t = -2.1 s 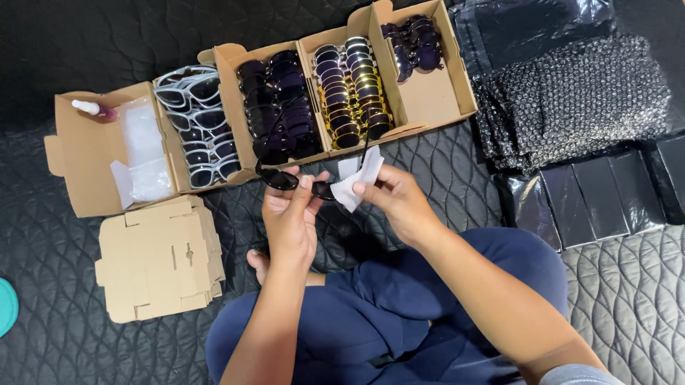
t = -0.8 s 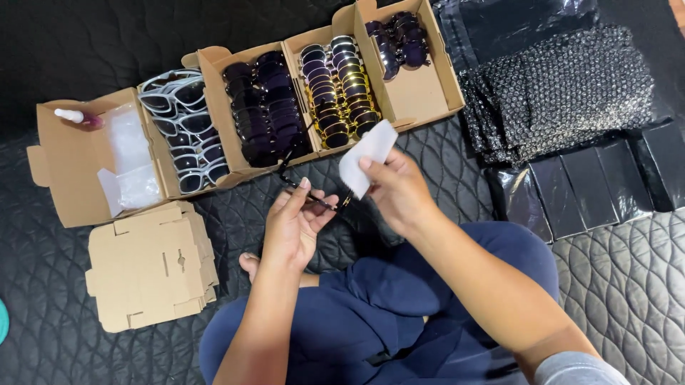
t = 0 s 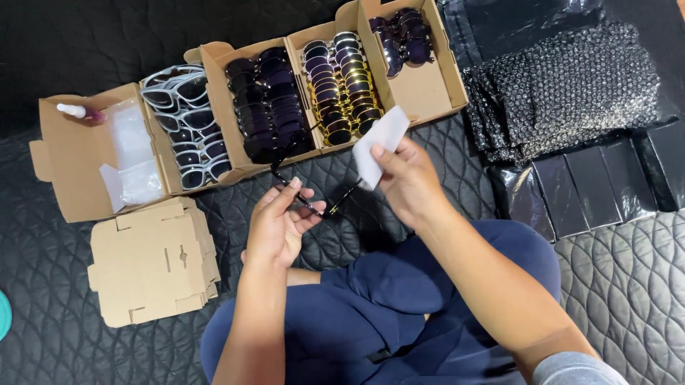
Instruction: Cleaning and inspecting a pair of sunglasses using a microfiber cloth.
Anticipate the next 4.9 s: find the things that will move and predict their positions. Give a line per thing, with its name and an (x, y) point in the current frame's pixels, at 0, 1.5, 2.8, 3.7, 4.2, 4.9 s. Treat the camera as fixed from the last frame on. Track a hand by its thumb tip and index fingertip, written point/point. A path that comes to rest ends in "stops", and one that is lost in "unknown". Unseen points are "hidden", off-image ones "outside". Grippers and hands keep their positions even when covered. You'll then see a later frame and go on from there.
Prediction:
white microfiber cloth: (379, 145) (345, 186) (365, 161) (345, 184) (391, 137) (352, 176)
left hand: (295, 181)/(297, 188) (316, 184)/(299, 177) (304, 180)/(308, 186) (306, 183)/(290, 175) (300, 183)/(303, 187) (298, 176)/(297, 182)
right hand: (369, 146)/(369, 139) (329, 192)/(330, 186) (360, 161)/(356, 156) (334, 189)/(335, 184) (384, 133)/(382, 133) (343, 175)/(341, 169)

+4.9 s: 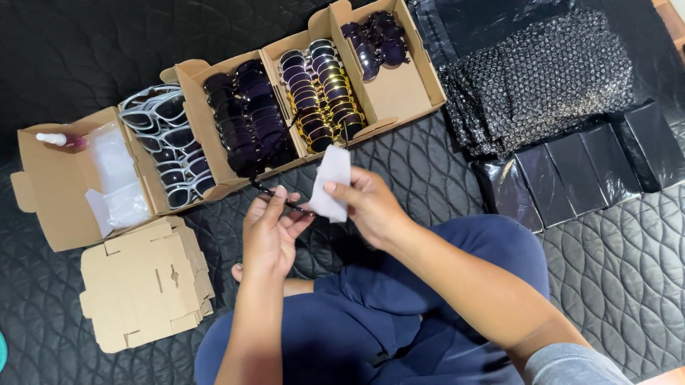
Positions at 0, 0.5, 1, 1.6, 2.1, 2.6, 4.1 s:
black sunglasses: (287, 202) (278, 211) (296, 205) (273, 203) (279, 206) (292, 213) (280, 207)
white microfiber cloth: (332, 184) (365, 144) (321, 196) (348, 162) (352, 157) (363, 145) (355, 152)
left hand: (280, 187)/(280, 193) (275, 194)/(274, 191) (283, 191)/(292, 194) (276, 192)/(267, 187) (275, 193)/(268, 186) (287, 195)/(295, 199) (284, 194)/(271, 186)
right hand: (322, 183)/(321, 178) (354, 142)/(354, 137) (306, 207)/(307, 195) (336, 168)/(338, 156) (341, 157)/(340, 153) (352, 148)/(351, 148) (347, 152)/(345, 149)

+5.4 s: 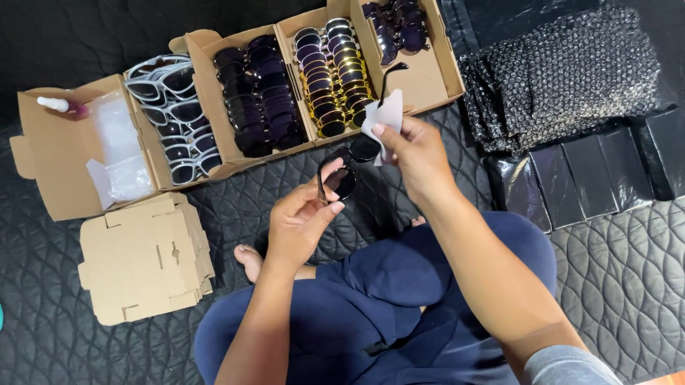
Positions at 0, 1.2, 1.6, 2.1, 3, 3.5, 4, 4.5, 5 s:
white microfiber cloth: (383, 122) (366, 147) (369, 147) (367, 149) (364, 154) (361, 155) (364, 145) (359, 157) (361, 153)
left hand: (345, 204)/(339, 199) (347, 210)/(358, 212) (343, 215)/(362, 218) (342, 210)/(363, 215) (345, 211)/(361, 218) (345, 212)/(360, 219) (343, 211)/(358, 218) stops
right hand: (372, 127)/(378, 137) (357, 140)/(362, 136) (365, 127)/(366, 131) (371, 126)/(367, 136) (363, 134)/(362, 135) (359, 149)/(362, 141) (361, 132)/(364, 131) (350, 150)/(356, 144) (353, 151)/(358, 144)

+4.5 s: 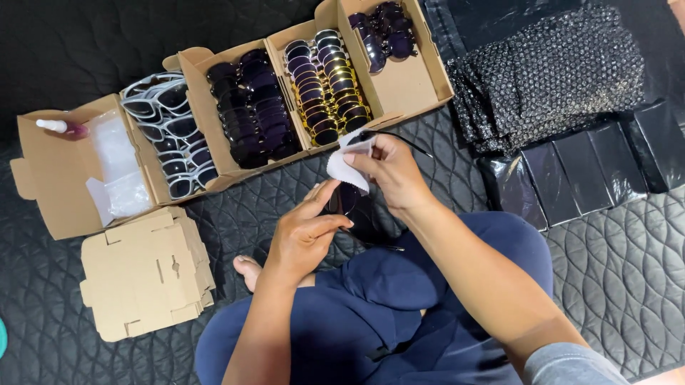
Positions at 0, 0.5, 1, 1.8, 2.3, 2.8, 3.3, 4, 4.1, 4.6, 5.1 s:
black sunglasses: (347, 176) (346, 177) (344, 172) (339, 157) (337, 161) (333, 159) (331, 158) (333, 159) (337, 160) (335, 161) (347, 176)
white microfiber cloth: (350, 163) (352, 158) (351, 155) (338, 175) (336, 175) (330, 182) (328, 180) (332, 182) (333, 181) (339, 171) (352, 156)
left hand: (336, 219)/(350, 224) (334, 215)/(348, 222) (340, 214)/(357, 214) (333, 210)/(346, 213) (338, 208)/(348, 214) (333, 206)/(344, 212) (330, 206)/(343, 211) (331, 206)/(346, 213) (335, 208)/(348, 216) (334, 211)/(344, 215) (342, 220)/(355, 229)
right hand: (341, 156)/(347, 150) (344, 157)/(349, 149) (344, 145)/(346, 145) (326, 176)/(332, 167) (317, 186)/(324, 179) (318, 198)/(324, 188) (321, 199)/(325, 193) (320, 195)/(322, 182) (318, 192)/(327, 183) (324, 171)/(330, 171) (346, 146)/(351, 145)

